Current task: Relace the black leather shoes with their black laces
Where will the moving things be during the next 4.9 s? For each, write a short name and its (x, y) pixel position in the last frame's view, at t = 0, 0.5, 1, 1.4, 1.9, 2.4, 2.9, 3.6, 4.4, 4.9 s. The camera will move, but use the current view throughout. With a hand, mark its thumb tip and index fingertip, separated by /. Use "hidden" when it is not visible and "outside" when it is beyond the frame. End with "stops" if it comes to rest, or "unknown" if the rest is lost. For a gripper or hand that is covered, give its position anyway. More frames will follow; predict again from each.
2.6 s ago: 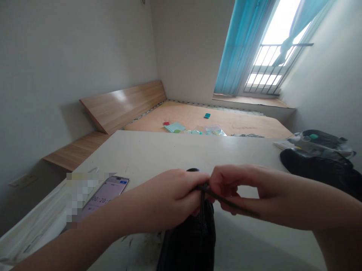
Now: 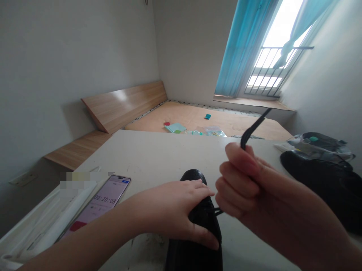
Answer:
black shoelace: (238, 160) (223, 180) (219, 165) (221, 174) (209, 173) (206, 166) (215, 177) (205, 195) (212, 196) (205, 203)
left hand: (223, 256)/(219, 209) (222, 200)/(222, 206) (210, 158)/(208, 175) (211, 177)/(206, 194) (202, 154)/(206, 162) (208, 162)/(206, 177) (213, 177)/(209, 199) (203, 179)/(194, 202) (202, 180)/(193, 205) (183, 185)/(184, 172)
right hand: (235, 151)/(257, 183) (226, 138)/(238, 148) (237, 127)/(245, 135) (254, 130)/(244, 134) (236, 165)/(234, 171) (203, 197)/(203, 200) (202, 189)/(208, 202) (242, 190)/(244, 202) (245, 191)/(255, 199) (229, 209)/(218, 198)

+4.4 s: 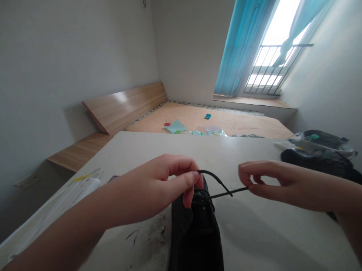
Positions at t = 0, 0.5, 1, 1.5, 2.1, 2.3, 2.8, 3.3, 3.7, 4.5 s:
black shoelace: (209, 194) (203, 201) (202, 199) (206, 196) (202, 196) (204, 197) (202, 195) (203, 194) (203, 193) (197, 194)
left hand: (199, 178)/(191, 202) (182, 184)/(183, 171) (183, 198)/(185, 209) (195, 189)/(186, 209) (199, 201)/(198, 199) (202, 198)/(198, 202) (202, 194)/(202, 196) (204, 193)/(203, 193) (202, 200)/(204, 197) (203, 193)/(202, 198)
right hand: (242, 189)/(252, 196) (226, 207)/(216, 197) (221, 202)/(225, 214) (217, 194)/(217, 213) (207, 202)/(199, 201) (206, 202)/(201, 202) (206, 199)/(202, 202) (208, 199)/(213, 196) (205, 198)/(205, 193) (201, 204)/(202, 214)

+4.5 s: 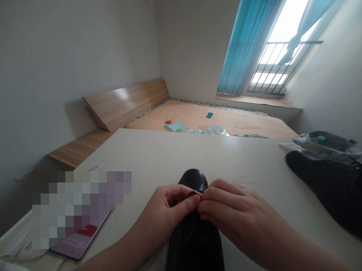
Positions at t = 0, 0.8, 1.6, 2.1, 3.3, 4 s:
black shoelace: (199, 199) (207, 204) (205, 206) (205, 206) (203, 197) (204, 198)
left hand: (206, 198)/(204, 203) (197, 209)/(208, 209) (191, 209)/(188, 217) (203, 215)/(191, 217) (198, 198)/(193, 206) (197, 195)/(192, 201)
right hand: (204, 211)/(204, 221) (201, 204)/(204, 210) (207, 191)/(203, 195) (210, 191)/(211, 204) (215, 199)/(216, 203) (209, 231)/(204, 243)

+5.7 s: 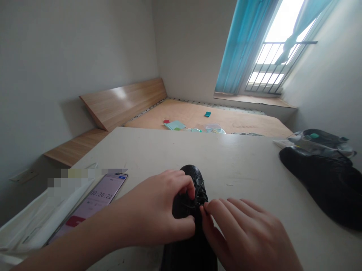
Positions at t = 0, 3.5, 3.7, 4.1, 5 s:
black leather shoe: (191, 223) (280, 159) stops
black leather shoe: (325, 184) hidden hidden (173, 194) (174, 213)
black shoelace: (340, 160) (340, 160) (340, 160) (340, 160) (199, 181)

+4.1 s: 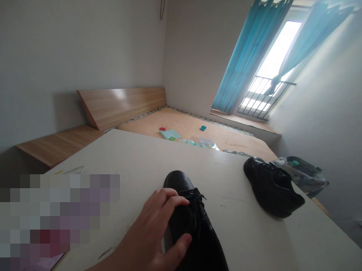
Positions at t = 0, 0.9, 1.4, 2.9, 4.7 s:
black leather shoe: (195, 226) (195, 236) (195, 219) (194, 219) hidden
black shoelace: (196, 199) (200, 202) (226, 190) (196, 198) (203, 198)
left hand: (179, 232)/(188, 207) (189, 235)/(189, 216) (190, 231)/(194, 217) (191, 207)/(189, 214) unknown

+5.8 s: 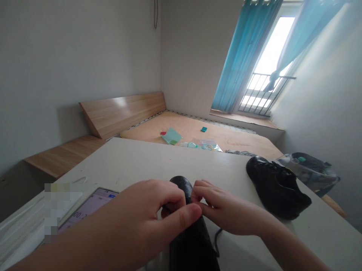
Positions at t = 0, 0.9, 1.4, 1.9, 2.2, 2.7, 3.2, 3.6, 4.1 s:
black shoelace: (199, 205) (227, 202) (207, 201) (195, 201) (197, 190) (199, 200) (224, 170) (215, 172) (224, 210)
right hand: (192, 203)/(198, 211) (243, 179)/(262, 213) unknown

